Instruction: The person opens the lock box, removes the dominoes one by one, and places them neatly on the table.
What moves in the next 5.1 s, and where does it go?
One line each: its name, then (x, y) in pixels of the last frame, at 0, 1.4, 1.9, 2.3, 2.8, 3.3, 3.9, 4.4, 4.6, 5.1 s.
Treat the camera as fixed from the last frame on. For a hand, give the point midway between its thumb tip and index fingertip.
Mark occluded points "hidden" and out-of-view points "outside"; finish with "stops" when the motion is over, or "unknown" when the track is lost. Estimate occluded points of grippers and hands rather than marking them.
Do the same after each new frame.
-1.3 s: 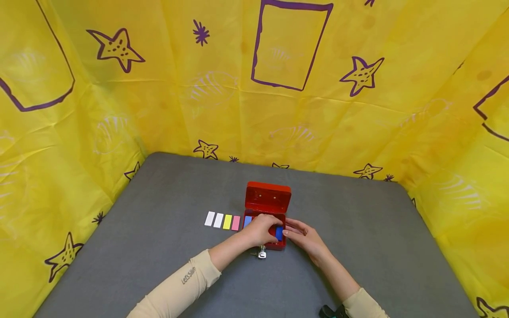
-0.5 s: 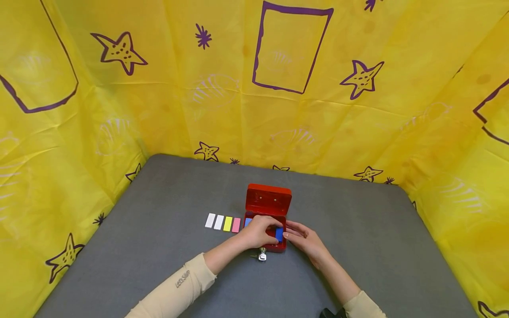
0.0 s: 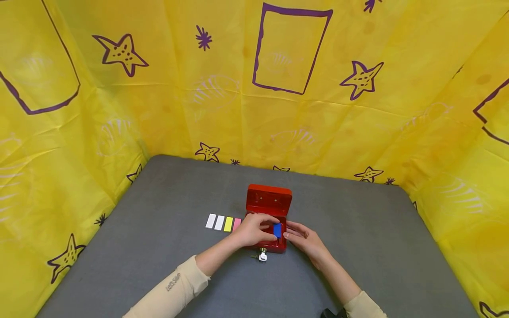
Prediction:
dark blue domino: (277, 231) (256, 219) (243, 215) (235, 215) (226, 215) (218, 216) (207, 218) (202, 220) stops
left hand: (276, 232) (252, 220) (238, 217) (231, 217) (221, 217) (213, 218) (203, 219) (199, 222) stops

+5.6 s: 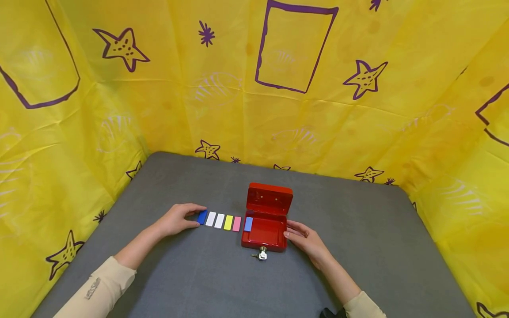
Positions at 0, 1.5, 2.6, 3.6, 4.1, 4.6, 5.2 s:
left hand: (198, 218) (199, 217) (203, 208) (228, 215) (242, 219) (250, 222) (258, 224)

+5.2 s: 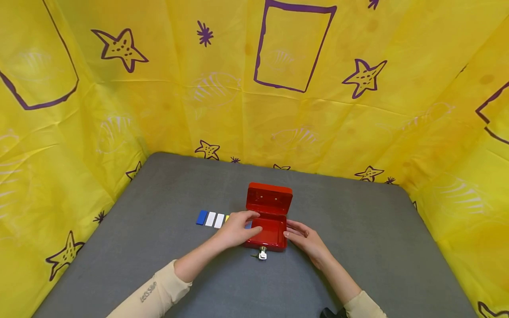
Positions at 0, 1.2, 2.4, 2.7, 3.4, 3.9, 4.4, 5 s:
light blue domino: (248, 225) (250, 221) (260, 226) (259, 225) (265, 226) (271, 229) (275, 232) (276, 232)
left hand: (258, 224) (266, 233) (267, 225) (261, 226) (266, 230) (268, 231) (271, 233) (274, 234)

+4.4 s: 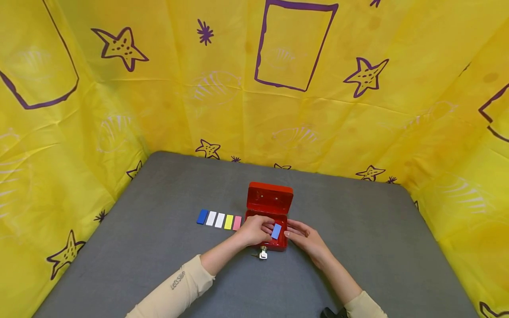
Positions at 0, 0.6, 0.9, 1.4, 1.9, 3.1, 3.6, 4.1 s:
light blue domino: (276, 231) (277, 232) (277, 232) (279, 233) (279, 233) (279, 225) (275, 223) (265, 220)
left hand: (272, 233) (275, 233) (277, 234) (277, 234) (277, 234) (277, 226) (272, 225) (261, 223)

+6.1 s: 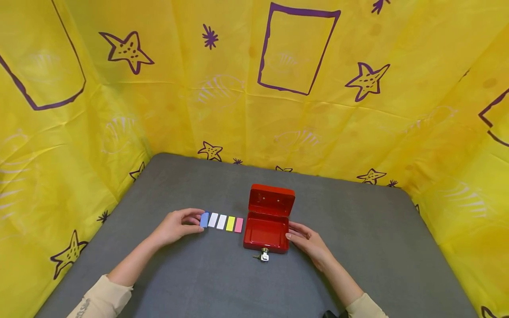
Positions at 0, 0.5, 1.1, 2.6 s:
light blue domino: (204, 220) (196, 218) stops
left hand: (199, 223) (191, 220) stops

